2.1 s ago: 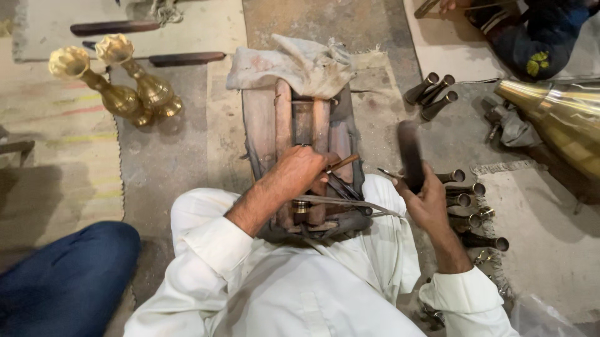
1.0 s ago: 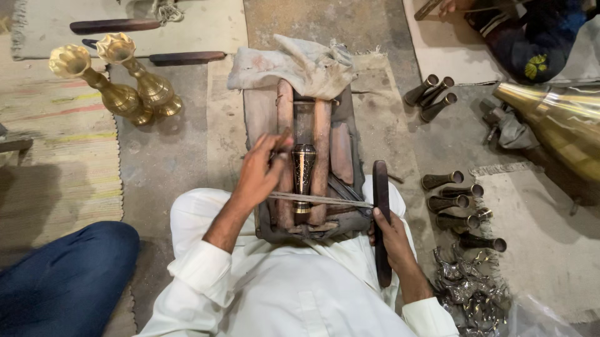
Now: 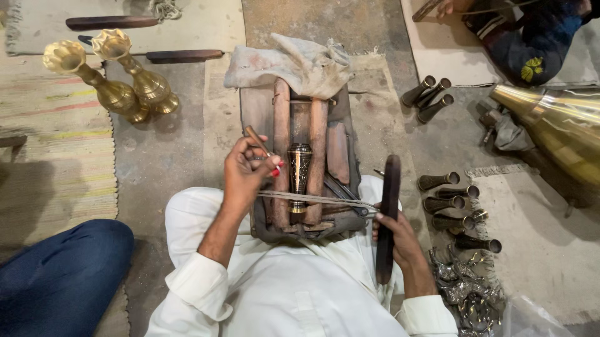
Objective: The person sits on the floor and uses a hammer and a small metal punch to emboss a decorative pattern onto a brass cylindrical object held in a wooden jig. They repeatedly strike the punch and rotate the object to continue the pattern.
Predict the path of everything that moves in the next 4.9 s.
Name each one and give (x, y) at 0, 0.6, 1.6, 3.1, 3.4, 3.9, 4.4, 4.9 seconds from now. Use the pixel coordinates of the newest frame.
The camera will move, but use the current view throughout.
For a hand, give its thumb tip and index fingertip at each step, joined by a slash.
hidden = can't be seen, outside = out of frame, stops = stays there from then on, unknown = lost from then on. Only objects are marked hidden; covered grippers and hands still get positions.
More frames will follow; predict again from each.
dark flat wooden mallet stick: (388, 219) (376, 212) (398, 137) (398, 136) (399, 127) (389, 145) (409, 142) (369, 135)
small metal punch: (262, 146) (303, 142) (307, 143) hidden (310, 150) (303, 144) (309, 154) (260, 144)
left hand: (275, 159)/(266, 141) (305, 160)/(300, 142) (305, 157)/(301, 141) (305, 163)/(296, 162) (309, 161)/(304, 150) (305, 157)/(296, 141) (311, 162)/(306, 149) (277, 158)/(268, 145)
right hand: (377, 214)/(375, 207) (365, 220)/(361, 206) (392, 145)/(379, 119) (382, 136)/(373, 122) (397, 131)/(390, 112) (387, 157)/(379, 133) (400, 142)/(396, 124) (357, 152)/(367, 137)

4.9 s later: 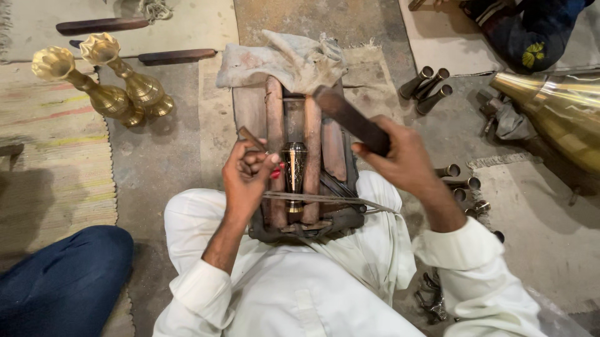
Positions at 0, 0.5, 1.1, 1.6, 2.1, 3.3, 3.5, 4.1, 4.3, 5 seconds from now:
dark flat wooden mallet stick: (366, 131) (308, 140) (348, 139) (394, 141) (343, 145) (306, 144) (332, 140) (339, 129) (353, 115) (355, 122)
small metal punch: (256, 144) (251, 169) (303, 142) (311, 150) (258, 159) (257, 175) (264, 165) (274, 162) (277, 163) (280, 164)
left hand: (273, 157)/(264, 145) (267, 186)/(260, 169) (301, 161)/(298, 137) (305, 165)/(312, 142) (273, 172)/(268, 166) (273, 197)/(268, 179) (279, 181)/(273, 166) (289, 170)/(278, 164) (292, 171)/(277, 169) (293, 171)/(281, 168)
right hand: (354, 148)/(364, 133) (286, 155)/(307, 144) (338, 156)/(341, 144) (397, 152)/(395, 123) (330, 165)/(337, 151) (290, 162)/(305, 138) (322, 162)/(325, 153) (337, 136)/(327, 116) (336, 120)/(316, 104) (353, 129)/(336, 111)

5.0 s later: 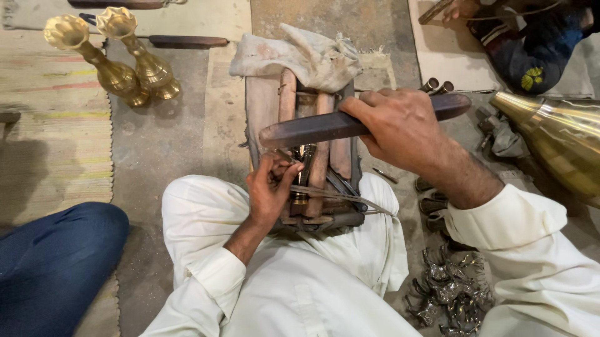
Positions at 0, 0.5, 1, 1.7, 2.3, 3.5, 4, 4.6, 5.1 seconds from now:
dark flat wooden mallet stick: (366, 121) (398, 124) (410, 146) (395, 152) (400, 140) (321, 132) (368, 119) (391, 116) (393, 122)
small metal punch: (285, 157) (295, 158) (319, 155) (295, 155) (296, 162) (273, 153) (283, 159) (288, 153) (293, 152)
left hand: (297, 165)/(286, 161) (307, 168)/(297, 159) (303, 167)/(315, 150) (303, 166)/(297, 146) (306, 170)/(294, 165) (291, 161)/(279, 152) (298, 165)/(286, 161) (302, 161)/(289, 158) (305, 161)/(293, 153)
right hand: (362, 127)/(348, 108) (383, 127)/(373, 109) (408, 158)/(405, 137) (382, 162)/(394, 146) (394, 137)/(384, 129) (316, 150)/(322, 130) (360, 122)/(344, 110) (380, 115)/(368, 102) (387, 119)/(374, 106)

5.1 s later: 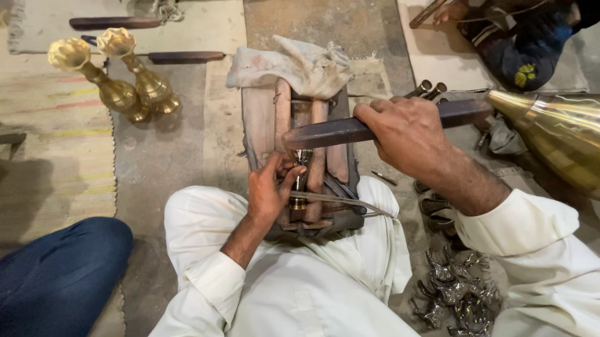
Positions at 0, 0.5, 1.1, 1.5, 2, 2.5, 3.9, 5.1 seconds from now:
dark flat wooden mallet stick: (386, 125) (396, 132) (409, 147) (413, 172) (379, 140) (376, 136) (391, 156) (351, 190)
small metal punch: (291, 159) (302, 156) (320, 161) (305, 157) (293, 161) (282, 166) (290, 157) (211, 207)
left hand: (303, 167)/(291, 160) (310, 172)/(303, 159) (314, 174)/(314, 161) (304, 166)/(298, 150) (301, 178)/(289, 176) (297, 172)/(286, 168) (297, 166)/(290, 158) (226, 207)/(221, 197)
right hand: (380, 122)/(367, 110) (389, 139)/(375, 115) (411, 160)/(404, 141) (404, 180)/(395, 161) (364, 138)/(353, 128) (377, 140)/(365, 120) (383, 162)/(378, 146) (336, 190)/(337, 185)

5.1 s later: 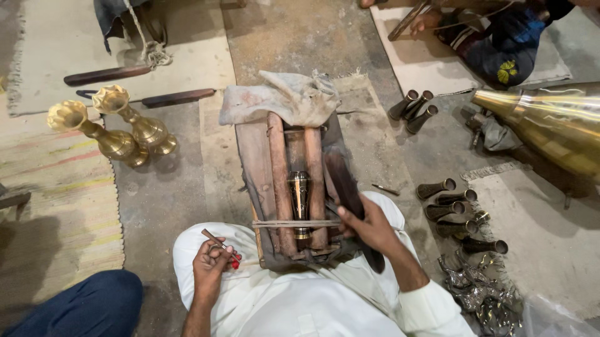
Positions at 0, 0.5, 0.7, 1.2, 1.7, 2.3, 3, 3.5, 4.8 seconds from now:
dark flat wooden mallet stick: (354, 208) (352, 217) (354, 215) (352, 215) (349, 220) (358, 217) (372, 172) (402, 159) (389, 196)
small metal punch: (217, 242) (218, 242) (220, 241) (221, 240) (220, 239) (268, 187) (295, 190) (313, 182) (334, 186)
left hand: (232, 241)/(227, 231) (233, 241)/(228, 230) (235, 241)/(230, 230) (236, 241)/(231, 230) (235, 239)/(229, 229) (283, 203)/(277, 190) (304, 198)/(295, 188) (311, 194)/(308, 179) (319, 197)/(327, 185)
right hand: (340, 211)/(340, 205) (335, 218)/(341, 212) (336, 217)/(342, 214) (333, 217)/(340, 211) (332, 223)/(340, 218) (345, 219)/(341, 207) (366, 176)/(365, 154) (391, 168)/(397, 148) (389, 205)/(394, 190)

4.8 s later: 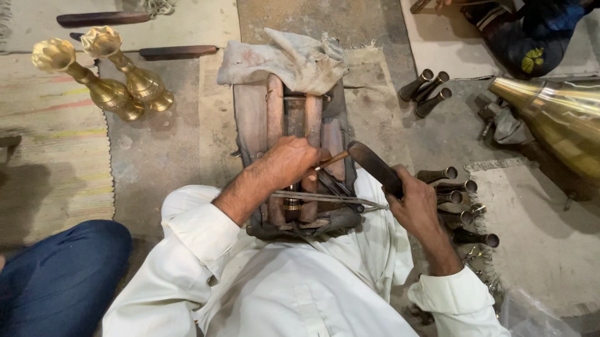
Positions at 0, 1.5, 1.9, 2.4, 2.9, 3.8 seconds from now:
dark flat wooden mallet stick: (386, 178) (311, 148) (321, 142) (351, 127) (382, 124) (403, 136)
small metal punch: (331, 161) (247, 159) (267, 145) (280, 153) (296, 145) (320, 151)
left hand: (315, 171)/(324, 160) (263, 178)/(256, 161) (283, 159)/(274, 149) (295, 160)/(281, 153) (302, 159)/(292, 142) (313, 166)/(312, 152)
right hand: (385, 186)/(392, 172) (285, 158)/(308, 142) (310, 162)/(320, 142) (350, 127)/(347, 109) (379, 128)/(366, 104) (400, 153)/(406, 140)

